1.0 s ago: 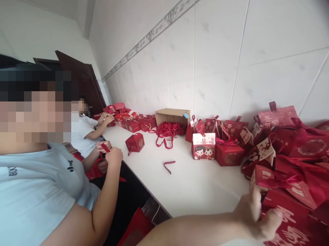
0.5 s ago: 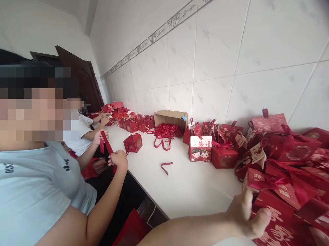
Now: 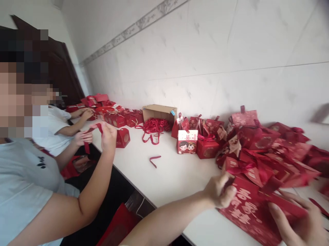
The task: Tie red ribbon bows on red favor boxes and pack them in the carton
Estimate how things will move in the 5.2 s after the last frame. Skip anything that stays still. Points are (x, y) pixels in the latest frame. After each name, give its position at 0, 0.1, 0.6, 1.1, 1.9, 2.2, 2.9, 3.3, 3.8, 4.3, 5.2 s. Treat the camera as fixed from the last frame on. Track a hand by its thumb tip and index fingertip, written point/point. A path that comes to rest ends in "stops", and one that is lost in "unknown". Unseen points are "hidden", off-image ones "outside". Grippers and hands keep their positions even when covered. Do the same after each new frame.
large red gift pouch with gold characters: (252, 208) (251, 206) (249, 202) outside hidden hidden hidden hidden hidden hidden hidden
left hand: (236, 188)/(237, 182) (236, 189)/(237, 183) (234, 193)/(232, 181) outside unknown
right hand: (267, 202)/(274, 193) (265, 200)/(269, 193) (269, 217)/(268, 202) outside unknown

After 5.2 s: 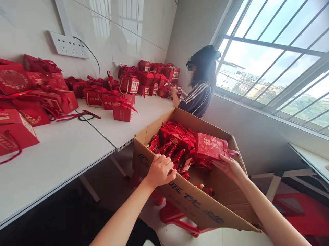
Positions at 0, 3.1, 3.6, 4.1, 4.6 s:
small red favor box with ribbon bow and cord handle: (13, 133) (13, 133) outside outside outside
left hand: (173, 168)/(171, 170) outside outside outside outside
right hand: (218, 156)/(219, 153) (70, 139)/(80, 138) outside/(7, 114) outside outside/(9, 131)

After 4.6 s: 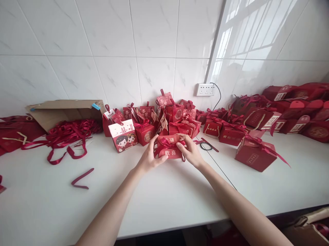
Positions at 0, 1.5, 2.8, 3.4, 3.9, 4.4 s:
small red favor box with ribbon bow and cord handle: (169, 148) (170, 147) (169, 149) (166, 149) (166, 151) (174, 152)
left hand: (167, 155)/(158, 135) (161, 150)/(157, 155) (158, 146)/(157, 150) (156, 143)/(154, 147) (158, 144)/(152, 142) (135, 138)/(130, 144)
right hand: (178, 143)/(180, 144) (178, 142)/(181, 147) (178, 142)/(180, 149) (173, 146)/(176, 150) (184, 138)/(184, 142) (213, 125)/(214, 130)

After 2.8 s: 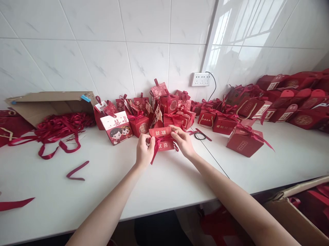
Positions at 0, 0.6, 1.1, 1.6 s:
left hand: (152, 137)/(151, 141) (150, 135)/(148, 138) (152, 135)/(146, 134) (128, 130)/(123, 137)
right hand: (172, 132)/(174, 139) (167, 137)/(170, 141) (178, 129)/(178, 133) (206, 115)/(207, 120)

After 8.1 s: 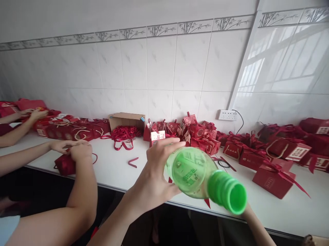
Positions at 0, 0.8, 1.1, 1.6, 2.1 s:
green plastic bottle: (198, 175) (195, 177) (196, 178) (187, 168) (177, 195)
left hand: (189, 179)/(186, 145) (186, 176)/(189, 143) (187, 176)/(191, 143) (185, 192)/(182, 147) (171, 194)/(169, 144)

